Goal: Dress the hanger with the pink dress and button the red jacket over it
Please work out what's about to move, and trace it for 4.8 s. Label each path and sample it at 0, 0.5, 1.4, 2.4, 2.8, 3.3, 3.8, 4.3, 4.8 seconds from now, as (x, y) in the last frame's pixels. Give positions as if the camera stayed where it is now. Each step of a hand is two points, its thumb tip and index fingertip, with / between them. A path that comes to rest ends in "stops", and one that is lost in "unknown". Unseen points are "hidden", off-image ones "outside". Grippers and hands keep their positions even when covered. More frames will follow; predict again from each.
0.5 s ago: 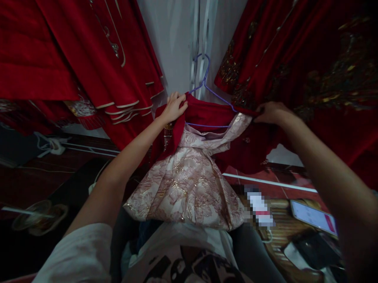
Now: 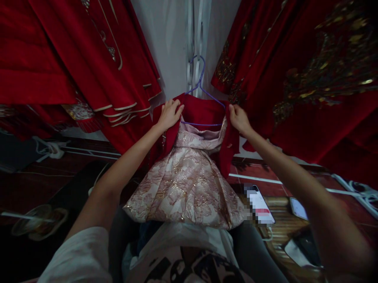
red jacket with flower buttons: (200, 115) (195, 121) (194, 124) (194, 123) (194, 124) (194, 128) (193, 126) stops
left hand: (185, 107)/(181, 110) (190, 110)/(194, 117) (193, 130)/(194, 128) (196, 128)/(196, 128) (196, 126)/(197, 126) (196, 145)/(194, 143) (178, 132)/(179, 132) (174, 139)/(173, 134) (176, 136)/(175, 133)
right hand: (229, 105)/(227, 112) (201, 109)/(196, 115) (196, 123)/(196, 120) (197, 124)/(196, 118) (199, 125)/(196, 119) (207, 132)/(210, 123) (180, 134)/(185, 129) (181, 137)/(181, 132) (180, 134)/(180, 130)

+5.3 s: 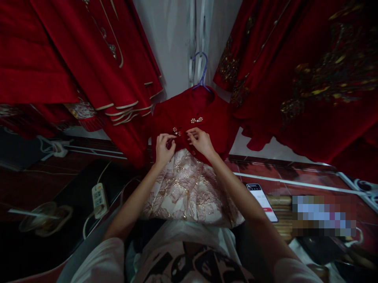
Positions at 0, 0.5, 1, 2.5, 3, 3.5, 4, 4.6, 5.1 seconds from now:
red jacket with flower buttons: (194, 126) (195, 125) (196, 127) (194, 128) (195, 128) (195, 128) (198, 128) (200, 127) (201, 130)
left hand: (173, 142)/(175, 138) (173, 147)/(171, 143) (178, 150)/(176, 146) (183, 153)/(182, 151) (183, 153)/(181, 151) (182, 154)/(180, 154) (180, 134)/(181, 133) (192, 127)/(194, 129) (202, 123)/(201, 121)
right hand: (189, 134)/(187, 133) (190, 156)/(192, 151) (196, 154)/(197, 152) (186, 148)/(185, 148) (191, 149)/(191, 145) (185, 153)/(186, 152) (195, 157)/(194, 156) (200, 161)/(197, 160) (209, 161)/(205, 160)

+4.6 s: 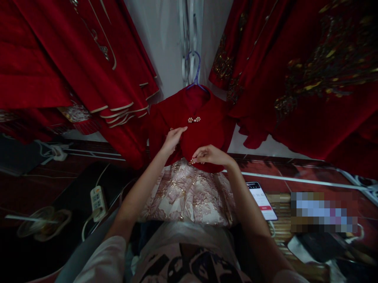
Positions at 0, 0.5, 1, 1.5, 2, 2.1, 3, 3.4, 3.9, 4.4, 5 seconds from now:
pink brocade dress: (187, 190) (187, 190) (187, 190) (187, 190) (187, 190) (187, 190) (187, 178) (186, 178) (184, 178) (185, 175) (185, 176)
red jacket with flower buttons: (191, 127) (193, 129) (191, 129) (193, 106) (195, 114) (190, 129) stops
left hand: (187, 127)/(189, 128) (197, 122)/(196, 121) (188, 114)/(189, 103) (151, 100)/(149, 94) (154, 106)/(157, 110) (153, 102)/(158, 108) (179, 125)/(178, 128) (193, 134)/(194, 135) (193, 133)/(195, 134) (166, 108)/(167, 111) (151, 114)/(152, 116)
right hand: (195, 161)/(192, 160) (204, 161)/(200, 160) (196, 104)/(193, 103) (230, 102)/(229, 102) (226, 101)/(227, 109) (228, 98)/(230, 109) (225, 131)/(225, 134) (242, 113)/(242, 114) (249, 105)/(247, 106) (227, 97)/(226, 96) (226, 97)/(226, 94)

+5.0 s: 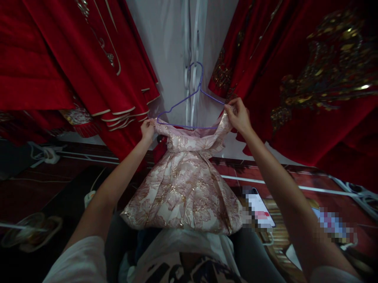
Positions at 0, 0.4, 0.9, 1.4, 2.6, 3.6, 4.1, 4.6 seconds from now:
pink brocade dress: (187, 181) (186, 181) (186, 181) (187, 178) (185, 193) stops
red jacket with flower buttons: (161, 149) (161, 149) (161, 149) (161, 149) (179, 121) (201, 123) (201, 120) (193, 128)
left hand: (153, 119)/(154, 121) (154, 116)/(154, 119) (163, 129)/(162, 128) (160, 115)/(157, 116) (170, 103)/(168, 102) (179, 107)/(176, 108) (170, 106)/(168, 110) (186, 115)/(192, 125)
right hand: (226, 106)/(227, 103) (226, 106)/(227, 104) (224, 107)/(224, 105) (224, 105)/(224, 104) (195, 126)/(199, 130) (252, 117)/(252, 109) unknown

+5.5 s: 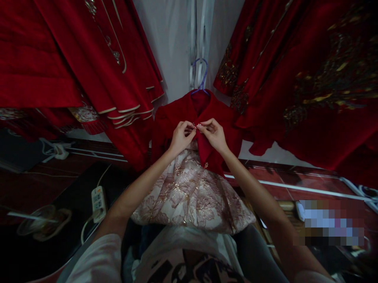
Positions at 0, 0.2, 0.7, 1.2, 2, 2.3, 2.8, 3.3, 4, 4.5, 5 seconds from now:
left hand: (195, 131)/(194, 129) (196, 131)/(197, 130) (197, 132)/(197, 132) (197, 133)/(201, 133) (186, 146)/(187, 148) (178, 142)/(175, 137) (180, 139)/(179, 136) (179, 139)/(179, 137) (167, 151)/(168, 148) (187, 158)/(188, 158) (184, 156)/(185, 153)
right hand: (199, 126)/(203, 126) (200, 126)/(202, 126) (199, 129)/(201, 126) (201, 145)/(201, 127) (187, 150)/(191, 142) (186, 145)/(189, 139) (184, 137)/(185, 132) (184, 135)/(184, 133) (196, 154)/(199, 148) (199, 157)/(201, 153) (194, 158)/(193, 153)

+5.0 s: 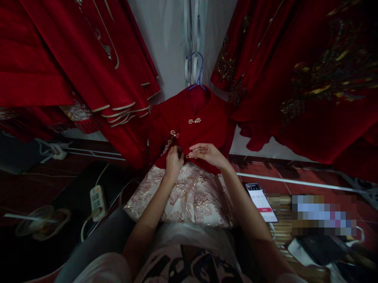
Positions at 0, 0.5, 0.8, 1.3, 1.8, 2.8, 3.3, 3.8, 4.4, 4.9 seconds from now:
left hand: (182, 154)/(182, 151) (180, 152)/(179, 149) (182, 153)/(180, 149) (182, 151)/(180, 148) (181, 149)/(179, 148) (181, 151)/(179, 149) (183, 153)/(180, 152) (174, 135)/(177, 136) (174, 134)/(177, 134) (191, 126)/(189, 122)
right hand: (191, 155)/(189, 150) (185, 151)/(187, 149) (185, 150)/(186, 148) (185, 148)/(185, 146) (185, 146)/(185, 145) (188, 150)/(186, 148) (185, 152)/(185, 151) (195, 158)/(192, 156) (193, 158)/(190, 156) (196, 161)/(193, 157)

